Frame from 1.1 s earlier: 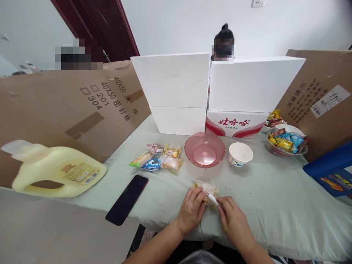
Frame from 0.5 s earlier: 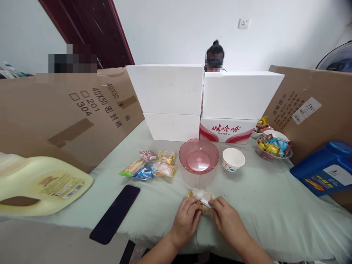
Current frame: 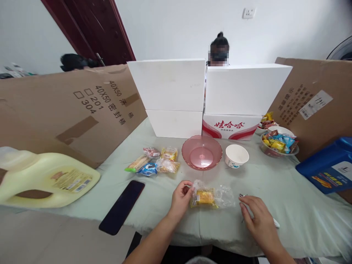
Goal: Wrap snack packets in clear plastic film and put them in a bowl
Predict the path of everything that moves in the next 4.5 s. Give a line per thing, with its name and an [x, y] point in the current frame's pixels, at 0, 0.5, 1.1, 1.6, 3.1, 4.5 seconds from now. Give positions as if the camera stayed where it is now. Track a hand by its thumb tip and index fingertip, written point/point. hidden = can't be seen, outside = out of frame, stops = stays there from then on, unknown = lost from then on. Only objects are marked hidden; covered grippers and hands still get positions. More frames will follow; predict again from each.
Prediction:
yellow snack packet: [205, 197] [202, 197] [201, 199] [209, 197] [193, 150] [193, 150]
clear plastic film: [213, 196] [200, 189] [207, 208] [206, 211] [205, 214] [204, 207]
left hand: [194, 186]/[192, 185] [192, 207]/[198, 200] [205, 257]/[210, 253] [204, 205]/[207, 194] [170, 223]/[171, 226] [198, 208]/[204, 199]
right hand: [243, 207]/[239, 201] [213, 197]/[208, 188] [222, 200]/[216, 199] [222, 210]/[217, 201] [236, 245]/[236, 249] [226, 210]/[225, 200]

